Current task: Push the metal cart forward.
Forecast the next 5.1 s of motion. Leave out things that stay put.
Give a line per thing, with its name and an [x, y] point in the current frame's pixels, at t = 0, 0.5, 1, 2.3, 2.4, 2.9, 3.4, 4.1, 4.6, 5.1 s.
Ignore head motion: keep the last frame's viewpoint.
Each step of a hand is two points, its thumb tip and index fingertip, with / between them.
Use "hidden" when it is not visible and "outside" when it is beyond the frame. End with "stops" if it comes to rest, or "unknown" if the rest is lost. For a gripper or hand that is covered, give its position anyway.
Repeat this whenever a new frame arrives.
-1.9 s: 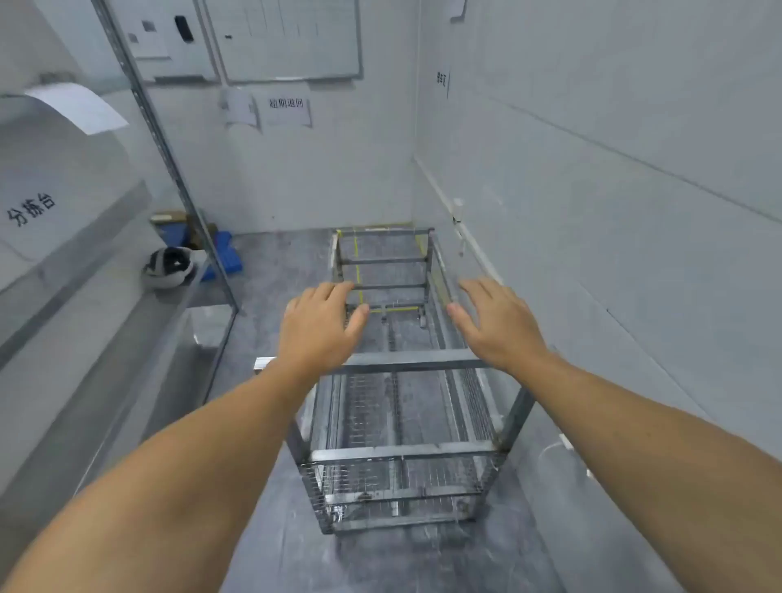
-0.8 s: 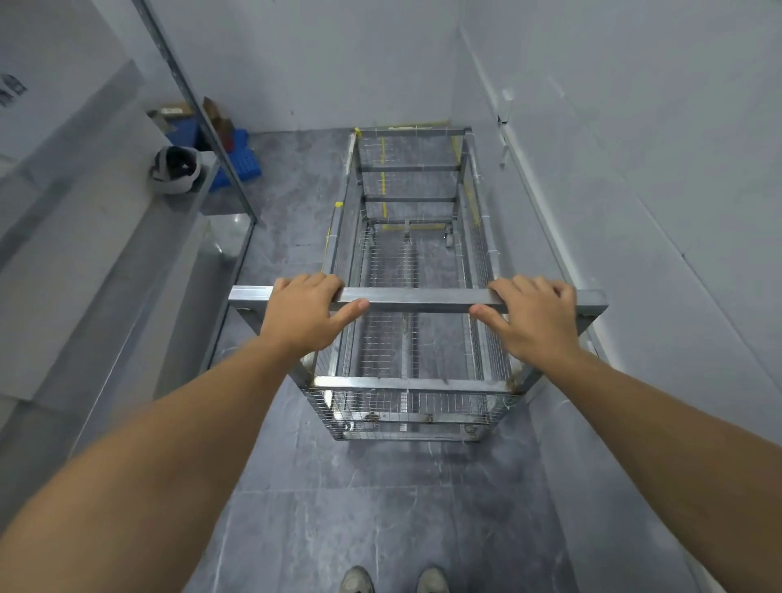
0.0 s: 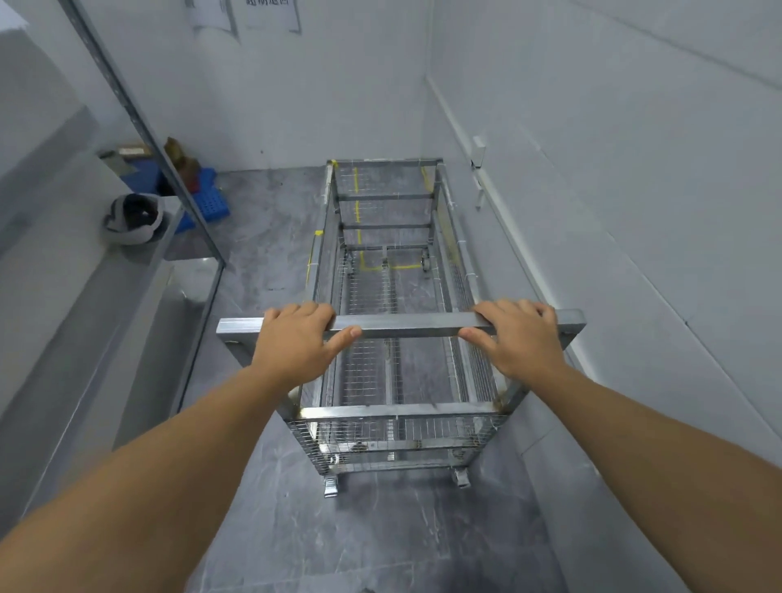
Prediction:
metal wire cage cart: [392, 318] [388, 263] [408, 216] [368, 131] [369, 127] [387, 102] [396, 99] [386, 84] [385, 72] [403, 63]
left hand: [356, 328]/[329, 331] [357, 269]/[331, 277] [374, 222]/[350, 233] [350, 136]/[334, 146] [353, 131]/[337, 141] [375, 106]/[358, 121] [376, 104]/[359, 118] [375, 86]/[360, 100] [377, 75]/[363, 88] [396, 65]/[381, 78]
right hand: [463, 325]/[476, 317] [448, 270]/[463, 269] [454, 222]/[464, 222] [409, 137]/[420, 145] [411, 132]/[422, 140] [427, 107]/[436, 116] [427, 106]/[437, 114] [422, 87]/[431, 96] [420, 75]/[430, 85] [436, 67]/[443, 77]

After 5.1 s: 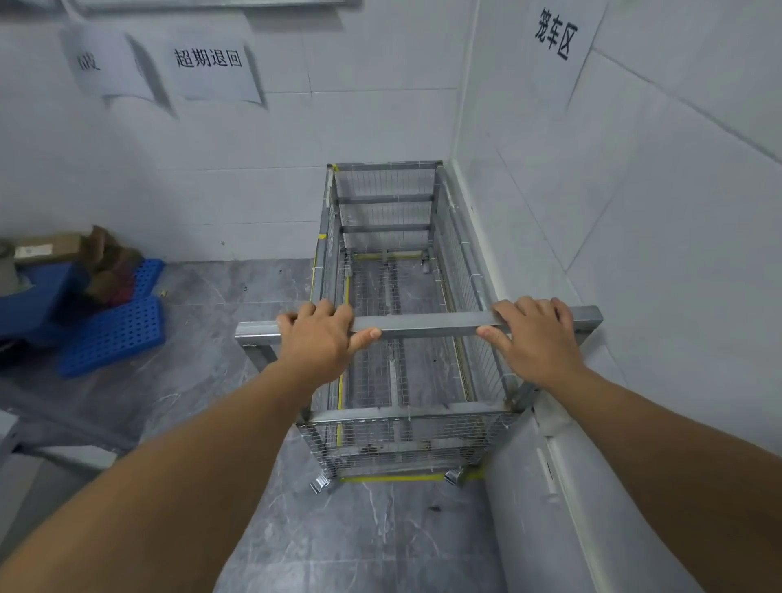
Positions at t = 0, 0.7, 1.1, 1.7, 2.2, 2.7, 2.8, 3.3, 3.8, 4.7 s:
metal wire cage cart: [396, 322] [397, 296] [408, 299] [410, 298] [411, 299] [413, 297] [413, 297] [409, 296] [407, 296] [417, 298]
left hand: [377, 328]/[346, 330] [377, 296]/[345, 302] [379, 291]/[351, 302] [372, 279]/[360, 288] [365, 275]/[351, 283] [370, 275]/[353, 286] [370, 273]/[353, 286] [382, 285]/[369, 289] [391, 282]/[369, 286] [392, 293]/[373, 282]
right hand: [482, 323]/[496, 317] [474, 292]/[489, 288] [476, 293]/[490, 293] [479, 281]/[487, 288] [479, 283]/[488, 287] [482, 286]/[487, 286] stops

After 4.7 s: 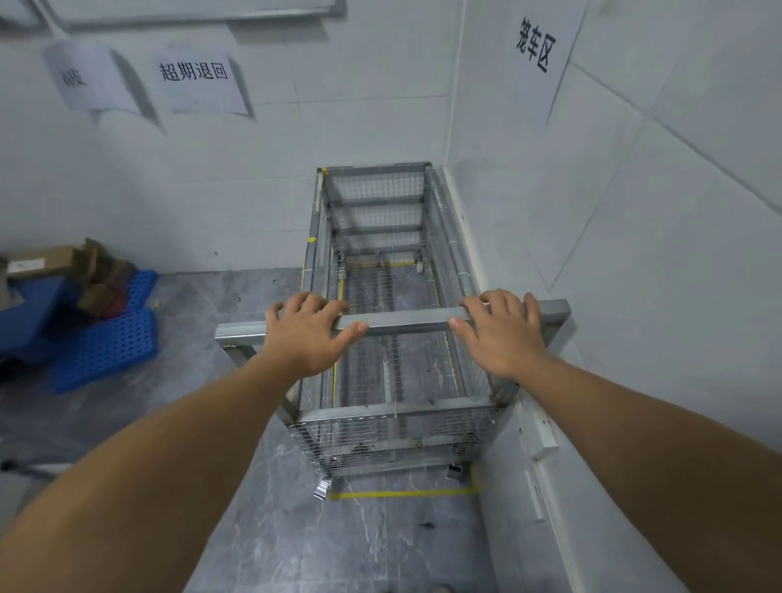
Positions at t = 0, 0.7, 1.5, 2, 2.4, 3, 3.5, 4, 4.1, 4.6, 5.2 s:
metal wire cage cart: [389, 324] [365, 324] [372, 324] [368, 321] [363, 318] [366, 319] [372, 322] [348, 324] [338, 322] [317, 320] [296, 316]
left hand: [360, 321]/[345, 307] [354, 322]/[339, 307] [343, 324]/[317, 331] [342, 323]/[314, 332] [337, 322]/[312, 330] [339, 323]/[311, 330] [340, 322]/[312, 330] [328, 329]/[325, 314] [314, 332]/[313, 316] [283, 322]/[284, 321] [256, 327]/[269, 320]
right hand: [456, 316]/[464, 307] [442, 317]/[452, 300] [442, 318]/[455, 311] [439, 319]/[454, 315] [437, 318]/[449, 312] [438, 316]/[450, 308] [438, 318]/[450, 310] [436, 306]/[448, 309] [430, 306]/[445, 312] [423, 303]/[437, 313] [375, 309]/[392, 321]

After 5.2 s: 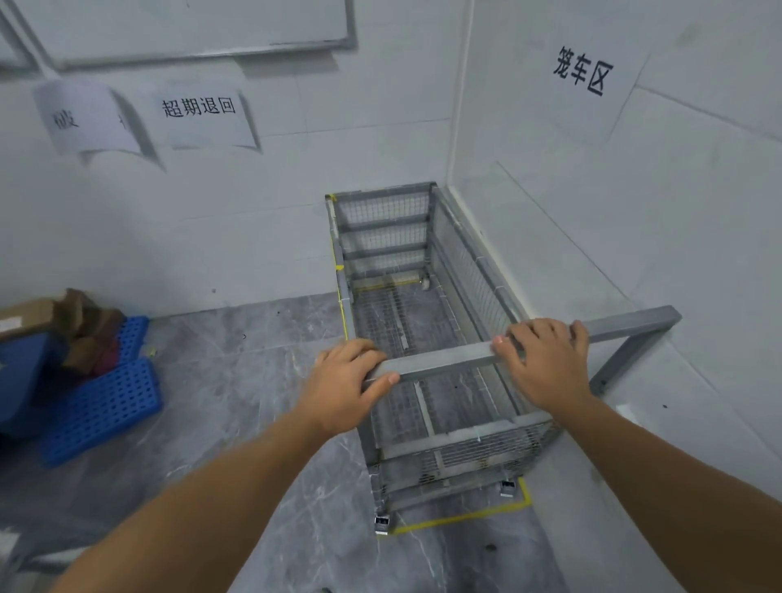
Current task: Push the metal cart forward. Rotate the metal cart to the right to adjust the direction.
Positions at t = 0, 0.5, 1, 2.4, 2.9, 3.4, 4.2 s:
metal wire cage cart: [418, 352] [409, 339] [373, 313] [351, 273] [356, 267] [367, 267] [377, 269]
left hand: [394, 370]/[387, 359] [398, 365]/[398, 358] [371, 331]/[384, 311] [332, 321]/[350, 304] [338, 309]/[354, 295] [337, 316]/[356, 302] [335, 323]/[353, 311]
right hand: [503, 335]/[510, 345] [533, 327]/[534, 338] [498, 326]/[504, 330] [396, 352]/[431, 354] [392, 333]/[427, 351] [399, 333]/[446, 336] [405, 345]/[451, 350]

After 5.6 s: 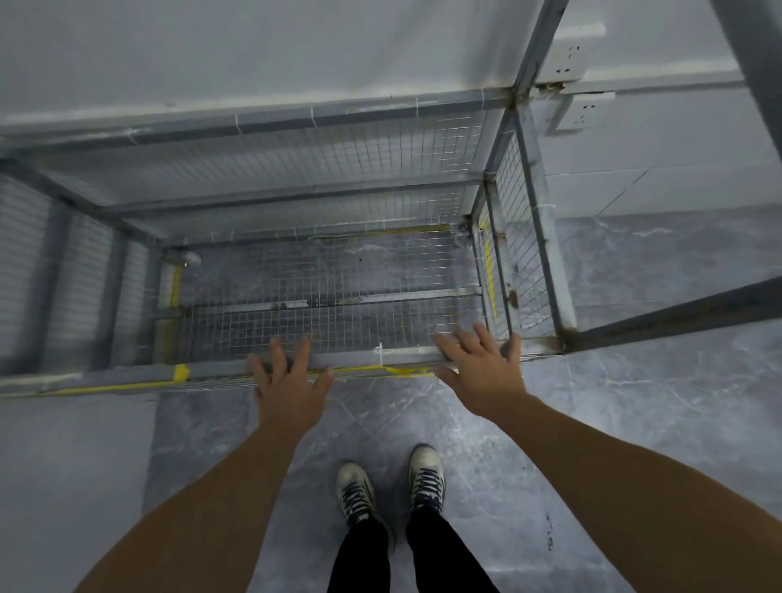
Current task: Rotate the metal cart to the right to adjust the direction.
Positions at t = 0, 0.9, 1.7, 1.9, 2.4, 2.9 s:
metal wire cage cart: [312, 263] [310, 255] [253, 253] [232, 252] [211, 253] [206, 248]
left hand: [332, 367]/[304, 336] [326, 358]/[314, 334] [176, 355]/[133, 325] [162, 355]/[118, 327] [144, 364]/[112, 338] [137, 357]/[119, 335]
right hand: [436, 363]/[436, 331] [433, 351]/[439, 338] [311, 349]/[315, 320] [306, 351]/[315, 336] [299, 351]/[310, 332] [294, 347]/[310, 333]

